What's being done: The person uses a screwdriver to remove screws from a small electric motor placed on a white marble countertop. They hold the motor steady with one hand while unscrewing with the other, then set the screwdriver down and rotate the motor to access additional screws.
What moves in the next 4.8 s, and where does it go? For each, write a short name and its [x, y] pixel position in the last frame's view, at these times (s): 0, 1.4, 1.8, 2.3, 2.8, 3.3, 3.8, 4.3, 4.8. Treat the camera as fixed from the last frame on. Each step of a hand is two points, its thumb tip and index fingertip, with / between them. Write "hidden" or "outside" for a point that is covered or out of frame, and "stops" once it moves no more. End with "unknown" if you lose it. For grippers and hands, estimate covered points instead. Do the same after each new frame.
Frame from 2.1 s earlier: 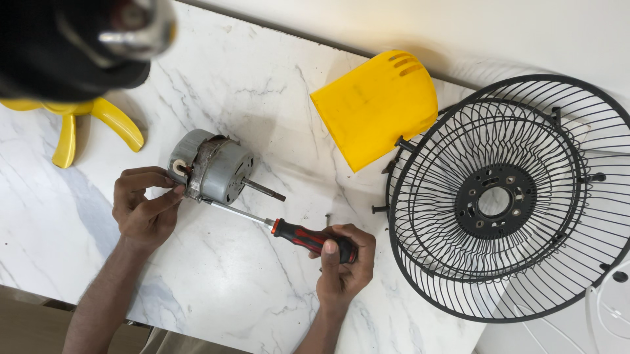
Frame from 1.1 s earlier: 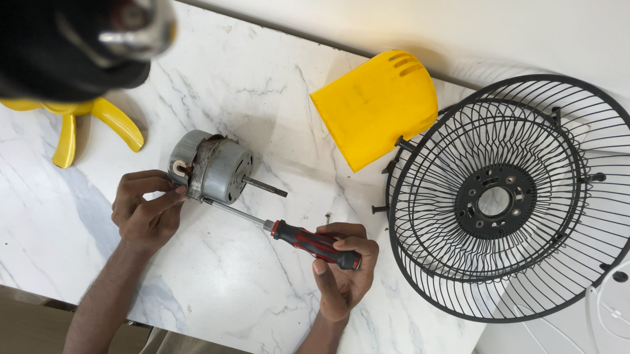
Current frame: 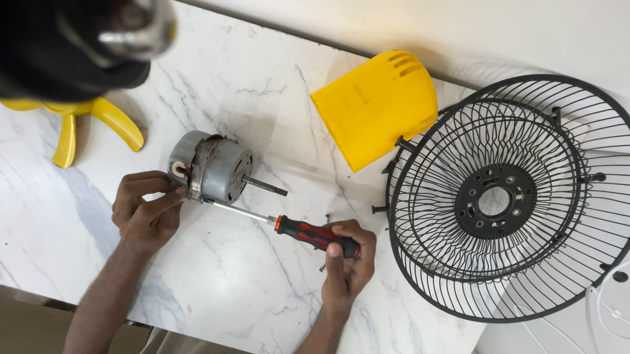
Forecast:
right hand: [334, 239]/[342, 226] [334, 236]/[341, 222] [329, 247]/[348, 230] [333, 264]/[346, 242] [338, 240]/[341, 232] [332, 244]/[354, 225] [326, 246]/[339, 231] [322, 251]/[340, 234] [321, 258]/[338, 241]

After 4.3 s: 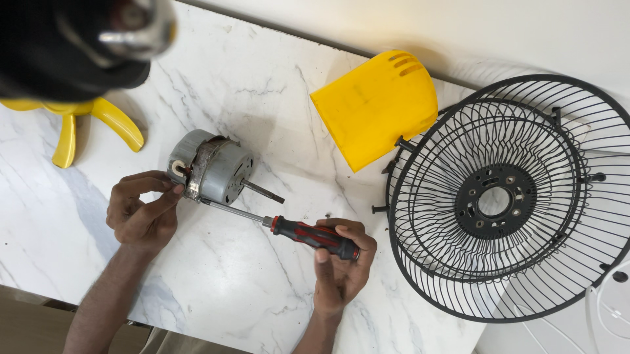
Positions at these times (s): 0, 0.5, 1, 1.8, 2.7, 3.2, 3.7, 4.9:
right hand: [322, 251]/[341, 233] [321, 257]/[339, 241] [322, 247]/[348, 233] [335, 236]/[349, 217] [309, 248]/[334, 239] [311, 255]/[330, 242] [318, 243]/[339, 229] [317, 258]/[339, 239]

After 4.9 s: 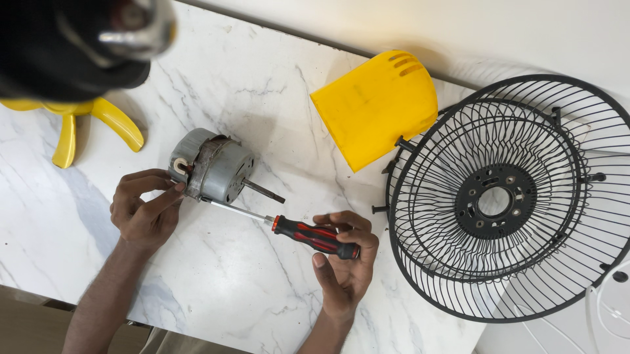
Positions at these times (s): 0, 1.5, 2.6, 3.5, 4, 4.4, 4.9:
right hand: [316, 258]/[338, 238] [316, 236]/[336, 219] [311, 250]/[335, 234] [315, 243]/[334, 227] [313, 239]/[334, 220] [312, 240]/[333, 221] [316, 233]/[337, 219]

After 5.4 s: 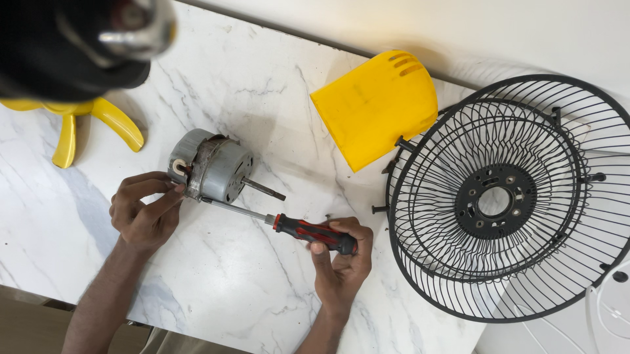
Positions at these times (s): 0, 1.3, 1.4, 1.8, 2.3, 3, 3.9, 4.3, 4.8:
right hand: [313, 238]/[334, 225] [321, 261]/[341, 238] [335, 235]/[343, 223] [343, 245]/[340, 230] [338, 232]/[343, 222] [338, 248]/[341, 228] [353, 239]/[344, 223] [354, 260]/[345, 231] [342, 229]/[335, 225]

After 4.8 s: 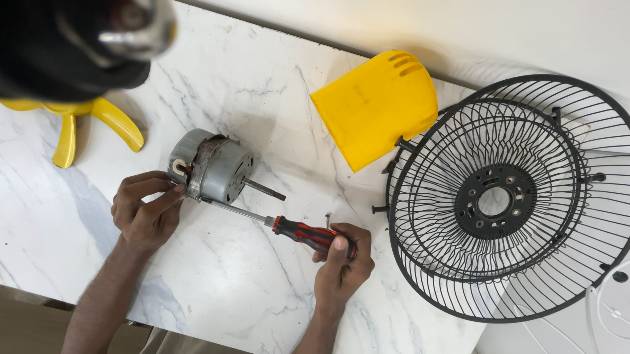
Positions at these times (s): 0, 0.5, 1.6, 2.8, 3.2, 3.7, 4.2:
right hand: [341, 229]/[334, 225] [337, 231]/[333, 229] [348, 240]/[338, 223] [329, 242]/[347, 221] [317, 253]/[332, 245] [320, 266]/[333, 251] [319, 250]/[338, 236]

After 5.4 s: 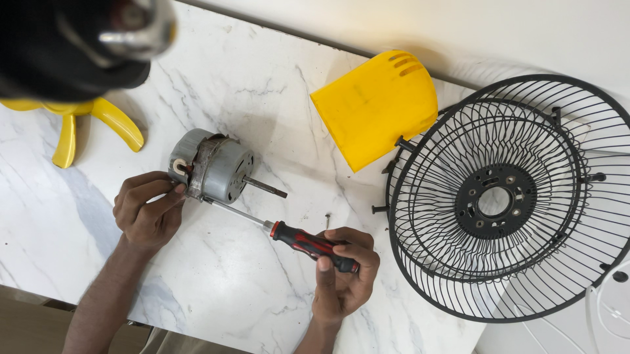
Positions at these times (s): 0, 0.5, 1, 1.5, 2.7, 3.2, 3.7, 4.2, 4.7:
right hand: [324, 255]/[340, 244] [324, 255]/[339, 238] [333, 231]/[344, 220] [327, 245]/[341, 237] [331, 234]/[338, 224] [328, 238]/[336, 232] [319, 258]/[334, 249] [320, 259]/[336, 243] [318, 251]/[340, 232]

